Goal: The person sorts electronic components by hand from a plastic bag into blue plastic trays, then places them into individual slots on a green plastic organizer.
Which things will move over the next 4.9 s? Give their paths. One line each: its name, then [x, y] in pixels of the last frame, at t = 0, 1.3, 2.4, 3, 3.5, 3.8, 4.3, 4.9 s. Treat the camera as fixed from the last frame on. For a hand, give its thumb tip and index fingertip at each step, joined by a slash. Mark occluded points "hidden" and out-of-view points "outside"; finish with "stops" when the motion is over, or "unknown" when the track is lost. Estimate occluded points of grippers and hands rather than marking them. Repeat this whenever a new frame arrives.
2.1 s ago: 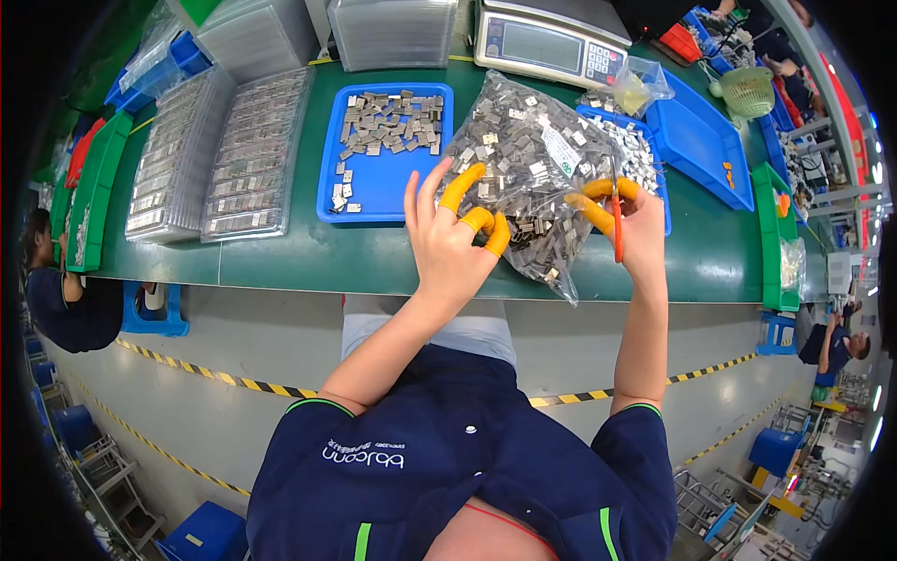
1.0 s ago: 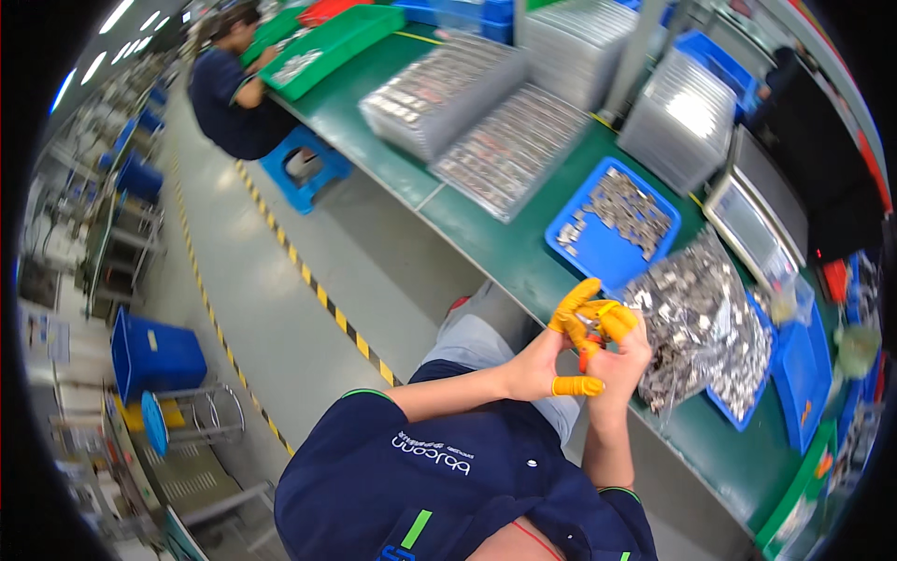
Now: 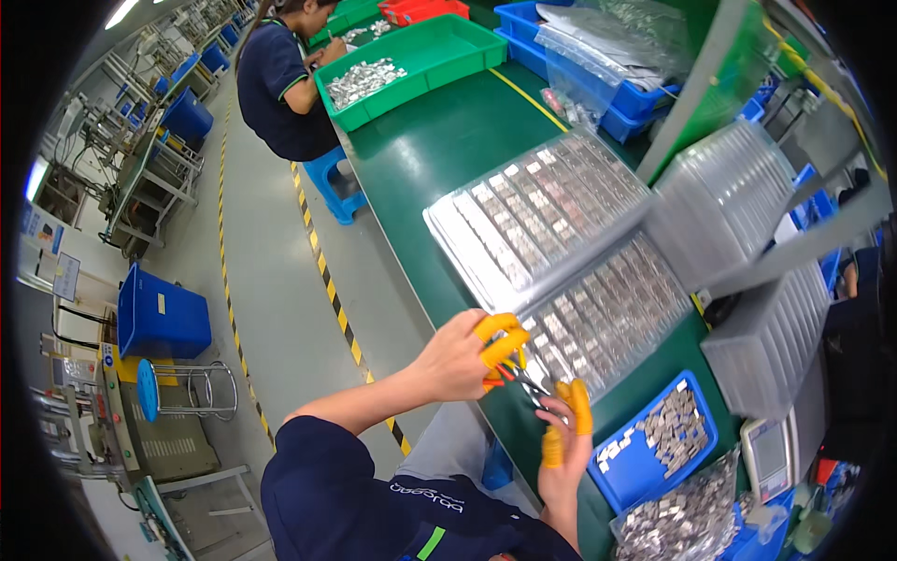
scissors with orange and yellow handles: [520, 379] [406, 49] hidden hidden hidden hidden hidden hidden
left hand: [498, 370]/[524, 339] [421, 198]/[408, 184] [385, 174]/[372, 168] [463, 423]/[456, 410] [622, 530]/[642, 501] [644, 517]/[655, 477] [657, 512]/[683, 482] [671, 528]/[678, 487]
right hand: [546, 422]/[574, 386] [415, 46]/[422, 48] [543, 430]/[538, 404] outside [659, 538]/[685, 530] [659, 531]/[693, 528] [670, 500]/[721, 488] [680, 489]/[710, 480]

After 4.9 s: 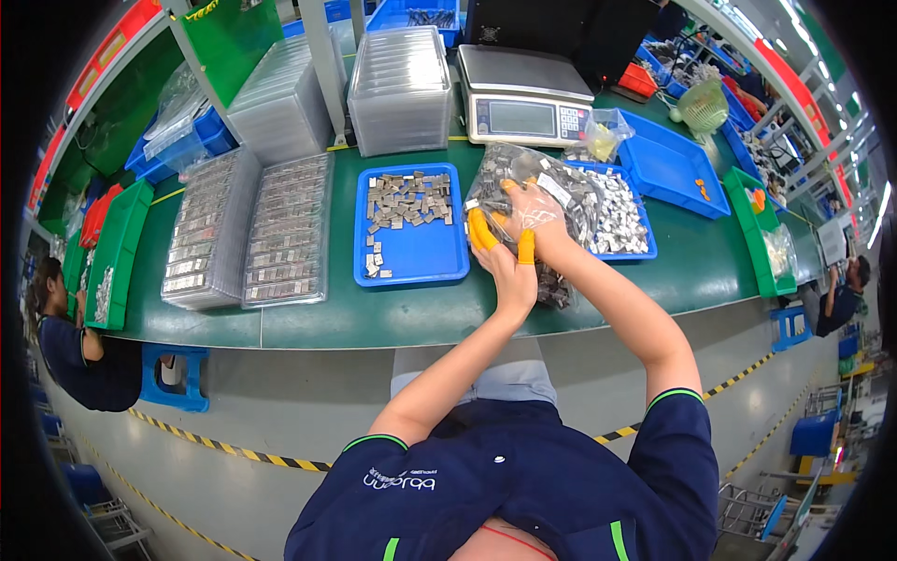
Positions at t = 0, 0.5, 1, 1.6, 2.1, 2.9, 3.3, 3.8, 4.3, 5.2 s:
clear plastic bag of metal components: [530, 213] [525, 220] [527, 221] [527, 229] [530, 227] [525, 232] [523, 233] [532, 228] [514, 196] [501, 198]
left hand: [527, 233]/[479, 215] [503, 238]/[478, 219] [471, 221]/[460, 198] [502, 195]/[464, 196] [486, 219]/[453, 190] [534, 303]/[503, 294] [536, 283]/[503, 271] [527, 272]/[494, 238] [467, 223]/[450, 201] [438, 213]/[438, 190]
right hand: [494, 216]/[508, 183] [513, 245]/[521, 199] [529, 245]/[531, 231] [569, 209]/[583, 210] [584, 242]/[604, 217] [526, 161]/[540, 156] [522, 169]/[524, 170] [550, 160]/[547, 164] [570, 140]/[558, 138] [577, 131]/[564, 128]

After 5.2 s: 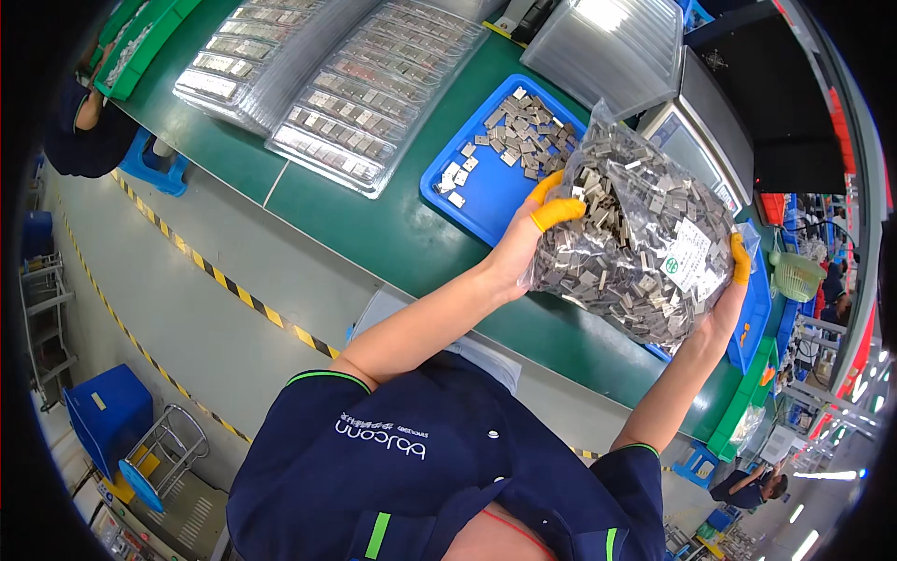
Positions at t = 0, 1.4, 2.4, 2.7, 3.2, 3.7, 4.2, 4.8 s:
clear plastic bag of metal components: [634, 233] [638, 236] [630, 232] [640, 226] [633, 227] [612, 230] [608, 234] [638, 238]
left hand: [578, 207]/[586, 172] [572, 226]/[605, 235] [540, 200]/[586, 207] [552, 212]/[589, 214] [546, 204]/[583, 207] [548, 207]/[587, 212] [560, 218]/[595, 223] [547, 192]/[587, 198]
right hand: [737, 242]/[728, 224] [748, 229]/[732, 212] [745, 231]/[732, 213] [763, 240]/[752, 217] [734, 238]/[725, 220] [694, 248]/[671, 232] [678, 255]/[654, 237] [708, 273]/[701, 253]

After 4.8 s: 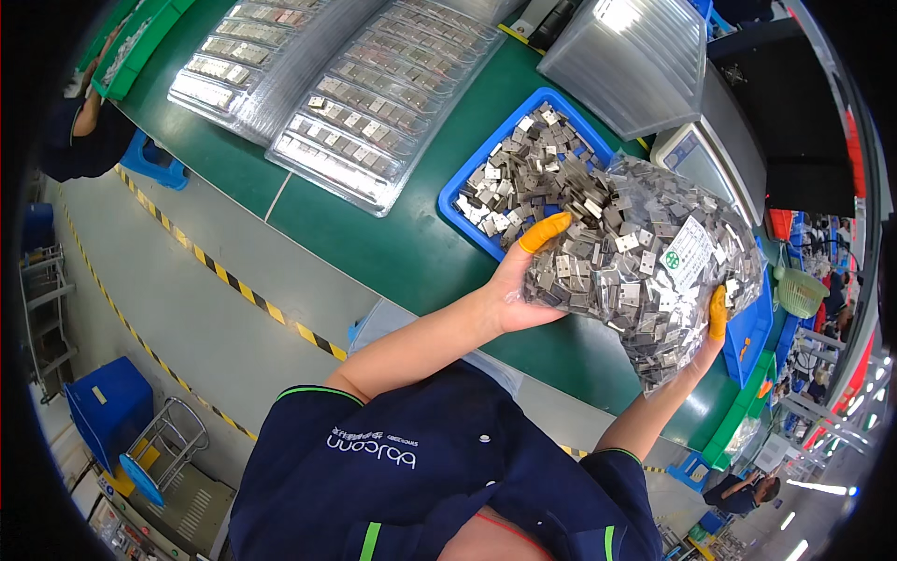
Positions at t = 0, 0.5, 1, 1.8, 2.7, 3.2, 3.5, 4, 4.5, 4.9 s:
clear plastic bag of metal components: [649, 262] [663, 272] [680, 272] [684, 261] [692, 229] [693, 232] [700, 248] [706, 258] [708, 247] [711, 256]
left hand: [563, 217]/[602, 223] [577, 227]/[613, 238] [593, 252]/[608, 257] [606, 247]/[617, 259] [606, 206]/[625, 206] [612, 215]/[632, 215] [626, 245]/[644, 237] [642, 248]/[657, 245] [642, 221]/[659, 222] [647, 233]/[657, 229]
right hand: [715, 297]/[709, 275] [735, 310]/[729, 284] [751, 303]/[745, 278] [757, 293]/[750, 266] [756, 258]/[749, 229] [754, 256]/[752, 228] [751, 279]/[757, 250] [753, 288]/[759, 261] [734, 265]/[753, 246] [753, 282]/[766, 261]

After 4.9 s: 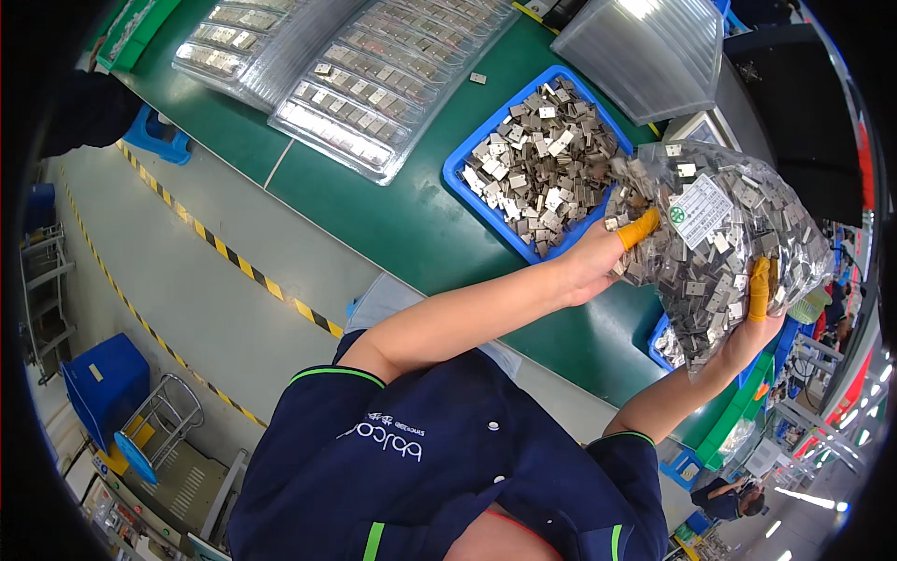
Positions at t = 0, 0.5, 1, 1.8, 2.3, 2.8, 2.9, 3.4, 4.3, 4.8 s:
clear plastic bag of metal components: [719, 245] [693, 259] [686, 270] [692, 248] [679, 233] [714, 235] [728, 235] stops
left hand: [656, 217]/[665, 215] [630, 259]/[646, 247] [581, 252]/[614, 252] [584, 236]/[607, 230] [563, 228]/[591, 218] [621, 199]/[647, 205] [650, 197]/[667, 206] [670, 199]/[687, 208] [636, 190]/[671, 198] [653, 201]/[679, 213]
right hand: [760, 275]/[773, 256] [739, 287]/[755, 266] [725, 306]/[759, 287] [735, 289]/[769, 266] [724, 270]/[760, 248] [762, 271]/[782, 251] [772, 275]/[787, 252] [771, 267]/[786, 244] [772, 266]/[787, 243] [764, 276]/[780, 258]

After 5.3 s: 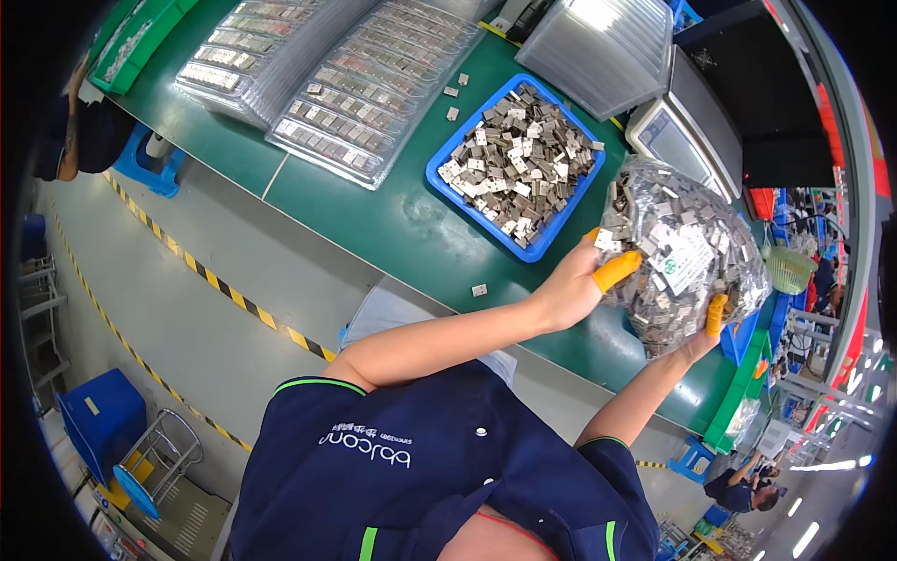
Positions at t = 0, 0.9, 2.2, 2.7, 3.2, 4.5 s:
clear plastic bag of metal components: [680, 252] [622, 284] [623, 275] [619, 278] [649, 277] [733, 277]
left hand: [634, 258]/[642, 244] [582, 258]/[575, 226] [558, 232]/[558, 201] [580, 243]/[580, 202] [566, 247]/[575, 203] [515, 283]/[530, 269]
right hand: [716, 300]/[724, 278] [669, 320]/[673, 326] [618, 262]/[627, 250] [584, 259]/[616, 235] [698, 287]/[702, 276] [763, 281]/[766, 275]

